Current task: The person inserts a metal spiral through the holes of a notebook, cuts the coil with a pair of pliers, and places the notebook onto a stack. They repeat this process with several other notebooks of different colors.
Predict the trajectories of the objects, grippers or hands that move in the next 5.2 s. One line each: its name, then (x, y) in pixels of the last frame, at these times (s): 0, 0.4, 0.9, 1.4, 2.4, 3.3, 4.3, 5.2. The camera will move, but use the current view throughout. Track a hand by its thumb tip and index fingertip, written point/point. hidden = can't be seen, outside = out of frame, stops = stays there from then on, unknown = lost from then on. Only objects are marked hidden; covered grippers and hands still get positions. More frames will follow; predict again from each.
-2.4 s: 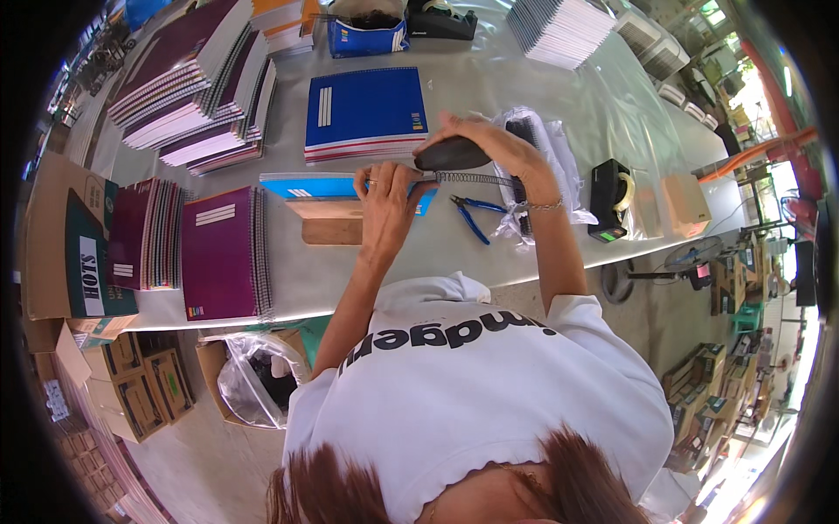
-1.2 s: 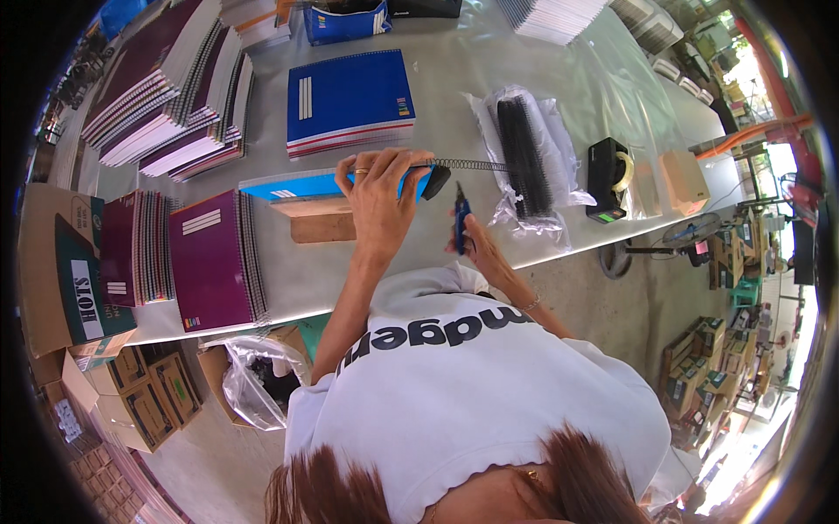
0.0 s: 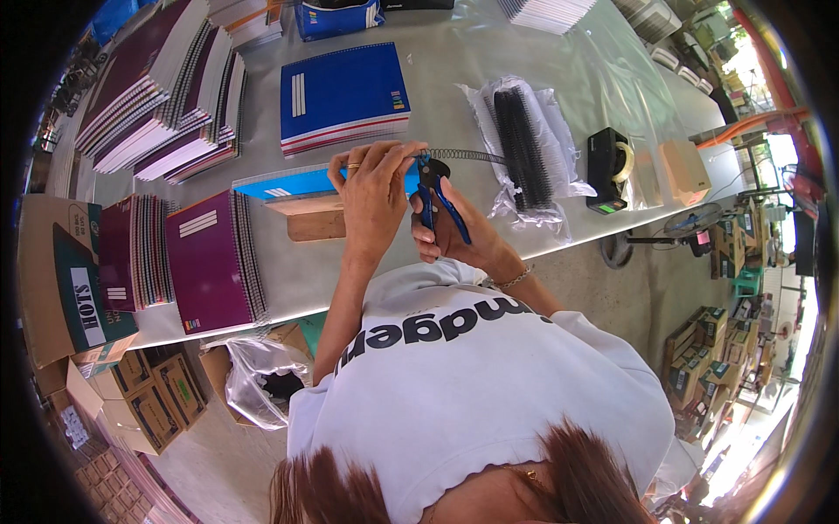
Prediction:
black metal spiral coil: (459, 153) (462, 162) (461, 161) (458, 156) (446, 204) (446, 202) (461, 200) (440, 150)
blue-handled pliers: (435, 199) (434, 209) (432, 205) (507, 171) (449, 210) stops
black rubber pad: (438, 170) (438, 170) (438, 170) (438, 170) (443, 134) (435, 156) (434, 167) (394, 145)
wooden block stand: (315, 217) (315, 217) (315, 217) (315, 217) (296, 206) stops
left hand: (410, 161)/(420, 149) (422, 164)/(420, 155) (424, 164)/(422, 157) (405, 170)/(393, 145) (402, 196)/(378, 178) (407, 191)/(382, 173) (406, 185)/(386, 171) (402, 165)/(384, 155)
right hand: (451, 174)/(419, 212) (445, 177)/(420, 216) (446, 181)/(423, 221) (449, 171)/(464, 146) (450, 155)/(453, 134) (438, 178)/(424, 166) (445, 154)/(436, 157) (412, 168)/(411, 140)

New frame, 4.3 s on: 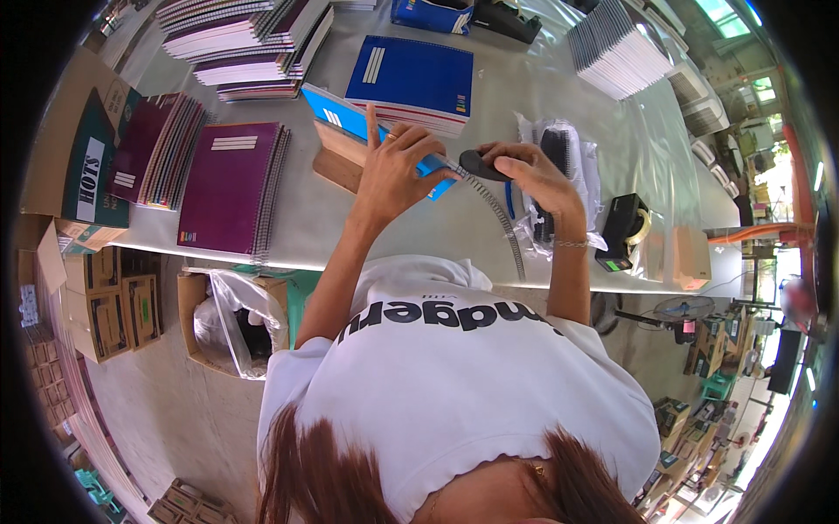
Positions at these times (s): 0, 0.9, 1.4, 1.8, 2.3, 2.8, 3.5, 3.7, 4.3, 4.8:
light blue notebook: (374, 138) (380, 141) (377, 145) (377, 144) (377, 143) (377, 143) (386, 150) (389, 153) (383, 156) (382, 154)
black metal spiral coil: (496, 206) (492, 155) (490, 161) (491, 162) (486, 163) (485, 163) (457, 156) (463, 154) (460, 171) (457, 175)
black rubber pad: (485, 165) (460, 131) (460, 131) (460, 131) (460, 131) (460, 131) (456, 140) (461, 138) (456, 146) (459, 147)
left hand: (451, 175)/(438, 156) (453, 157)/(440, 142) (444, 161)/(443, 147) (438, 164)/(440, 147) (439, 164)/(441, 148) (443, 166)/(444, 140) (435, 165)/(416, 147) (444, 165)/(422, 150) (446, 174)/(429, 158) (446, 176)/(428, 161)
right hand: (496, 159)/(484, 162) (463, 161)/(469, 138) (455, 161)/(461, 150) (447, 169)/(460, 154) (449, 162)/(462, 152) (450, 156)/(454, 154) (463, 161)/(464, 130) (469, 153)/(474, 135) (463, 131)/(469, 146) (469, 132)/(479, 150)

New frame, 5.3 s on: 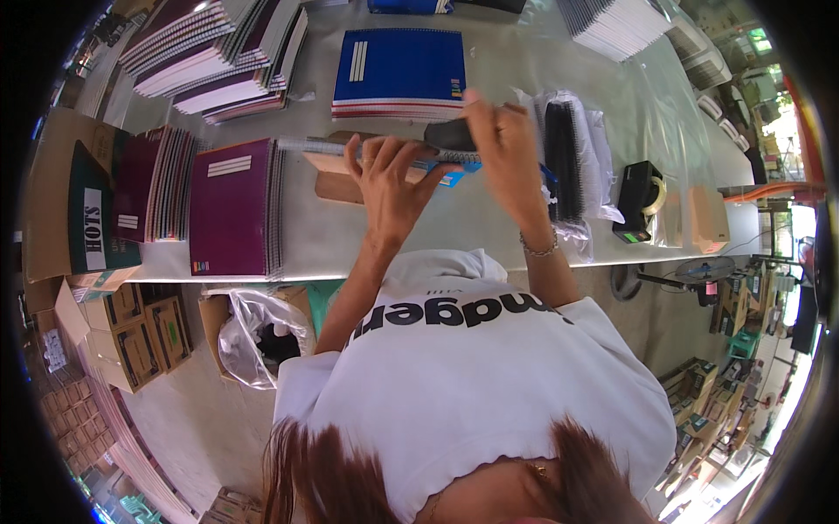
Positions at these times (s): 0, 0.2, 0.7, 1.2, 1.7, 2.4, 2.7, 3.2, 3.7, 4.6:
black metal spiral coil: (463, 157) (473, 154) (459, 157) (425, 164) (417, 160) (435, 145) (438, 153) (429, 153) (419, 152) (441, 163)
black rubber pad: (450, 134) (467, 135) (449, 138) (444, 155) (427, 146) (422, 124) (424, 134) (407, 133) stops
wooden block stand: (341, 177) (341, 177) (341, 177) (341, 177) (341, 177) (341, 177) (341, 177) (341, 177) (341, 177) (378, 186)
left hand: (451, 167)/(426, 152) (450, 163)/(427, 147) (442, 164)/(424, 149) (438, 167)/(416, 152) (439, 162)/(402, 138) (435, 154)/(385, 113) (411, 158)/(390, 140) (405, 157)/(385, 142) (410, 158)/(376, 114) (403, 156)/(375, 129)
right hand: (463, 100)/(468, 123) (487, 95)/(485, 123) (459, 119)/(469, 134) (438, 125)/(456, 143) (424, 121)/(437, 137) (420, 93)/(430, 118) (416, 100)/(428, 121) (404, 98)/(422, 128) (397, 94)/(415, 124) (434, 141)/(405, 123)

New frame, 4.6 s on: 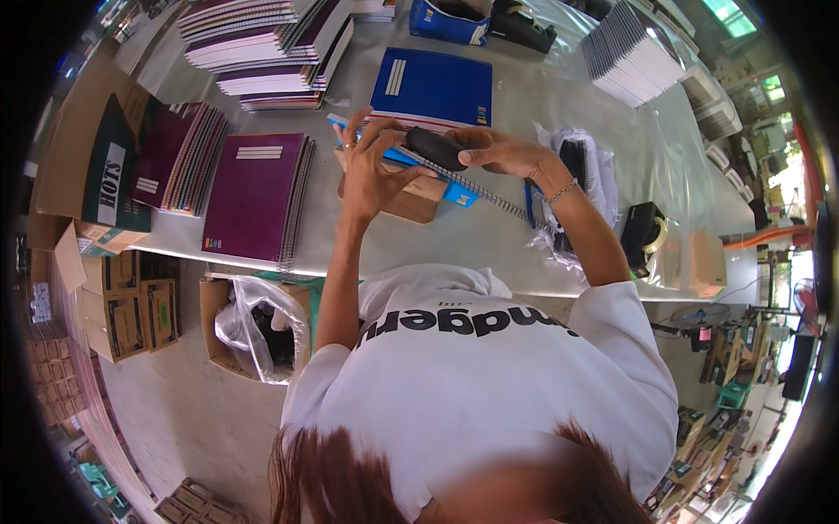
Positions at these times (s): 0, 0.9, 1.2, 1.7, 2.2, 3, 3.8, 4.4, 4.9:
black metal spiral coil: (461, 182) (474, 183) (473, 176) (469, 158) (469, 167) (466, 169) (460, 155) (458, 176) (458, 177)
black rubber pad: (435, 148) (447, 144) (444, 143) (450, 122) (432, 139) (441, 144) (436, 131) (427, 140) (416, 135)
left hand: (428, 171)/(406, 143) (428, 169)/(406, 147) (430, 168)/(408, 144) (424, 153)/(397, 125) (422, 159)/(395, 135) (419, 160)/(390, 138) (407, 147)/(367, 110) (402, 157)/(366, 121) (391, 157)/(358, 130)
right hand: (459, 159)/(433, 142) (440, 161)/(433, 139) (449, 152)/(440, 140) (464, 104)/(427, 111) (444, 133)/(413, 126) (444, 139)/(423, 130) (439, 122)/(412, 115) (450, 163)/(420, 135) (423, 140)/(420, 143)

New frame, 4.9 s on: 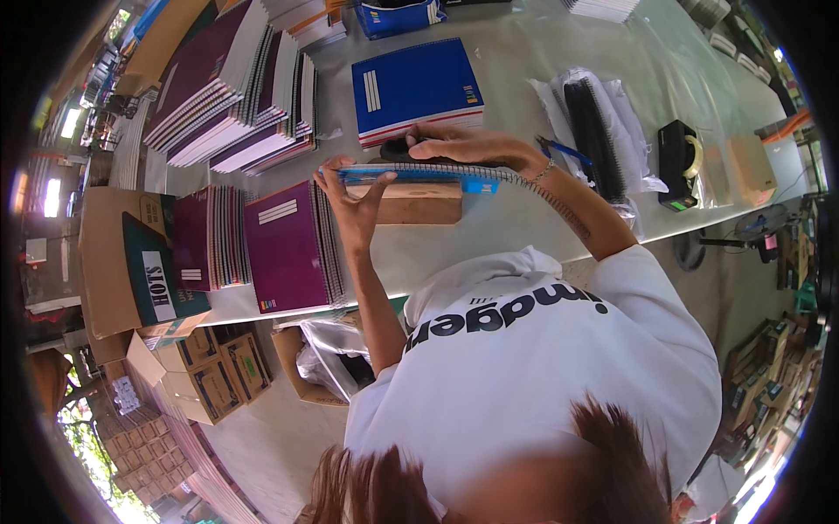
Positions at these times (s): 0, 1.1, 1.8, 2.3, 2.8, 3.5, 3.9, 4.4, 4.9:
light blue notebook: (417, 177) (418, 169) (421, 175) (423, 172) (433, 173) (433, 170) (434, 172) (419, 184) (419, 186)
black metal spiral coil: (467, 170) (474, 162) (469, 167) (465, 162) (460, 144) (447, 147) (446, 149) (439, 163) (435, 164)
blue-handled pliers: (561, 153) (561, 153) (561, 153) (561, 153) (561, 153) (575, 166) (550, 175) (508, 191) (508, 191)
black rubber pad: (404, 151) (394, 141) (399, 125) (403, 141) (452, 141) stops
wooden block stand: (413, 204) (413, 204) (413, 204) (413, 204) (433, 213) stops
left hand: (394, 175)/(352, 163) (383, 169)/(353, 158) (385, 171)/(350, 160) (382, 166)/(353, 153) (398, 190)/(372, 193) (404, 183)/(392, 165) (408, 178)/(401, 172) (397, 197)/(385, 183) (400, 199)/(382, 192)
right hand: (412, 153)/(414, 153) (397, 149)/(395, 150) (396, 135)/(395, 139) (398, 119)/(394, 136) (510, 126)/(515, 109) (584, 148)/(575, 137) (558, 156)/(552, 153) (421, 182)/(404, 167) (411, 184)/(408, 175)

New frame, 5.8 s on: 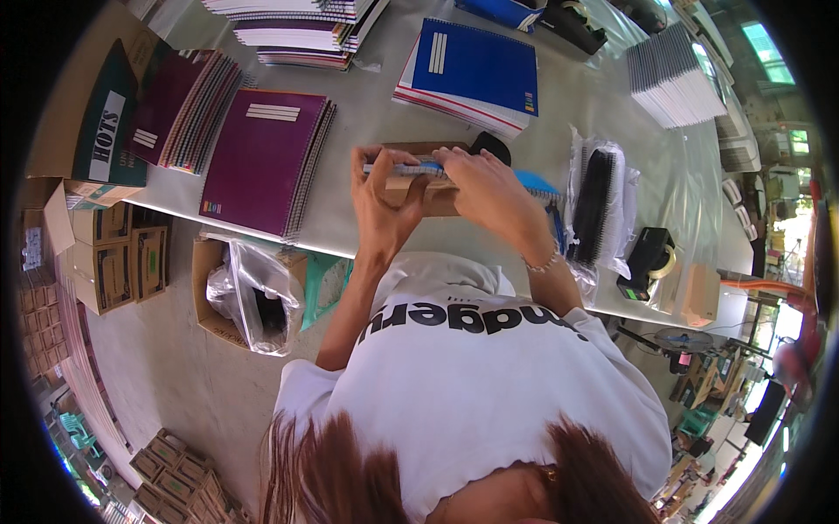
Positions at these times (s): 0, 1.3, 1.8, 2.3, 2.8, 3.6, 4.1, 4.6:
light blue notebook: (450, 176) (446, 178) (456, 162) (456, 170) (461, 168) (435, 169) (439, 160) (461, 166)
black metal spiral coil: (467, 173) (467, 175) (479, 148) (477, 157) (481, 152) (480, 171) (466, 171) (477, 158)
black rubber pad: (490, 147) (490, 147) (490, 147) (490, 147) (490, 147) (490, 147) (510, 133) (471, 129)
wooden block stand: (430, 187) (422, 198) (422, 198) (422, 198) (422, 198) (434, 181) (415, 159) (428, 183)
left hand: (422, 181)/(412, 165) (419, 177)/(400, 164) (414, 156)/(400, 141) (411, 166)/(392, 154) (410, 163)/(389, 154) (408, 175)/(390, 161) (404, 150)/(390, 134) (404, 134)/(396, 107)
right hand: (454, 210)/(448, 154) (439, 225)/(429, 160) (440, 208)/(429, 147) (430, 161)/(427, 149) (422, 159)/(424, 147) (496, 159)/(474, 135) (500, 154)/(505, 127) (480, 134)/(450, 126)

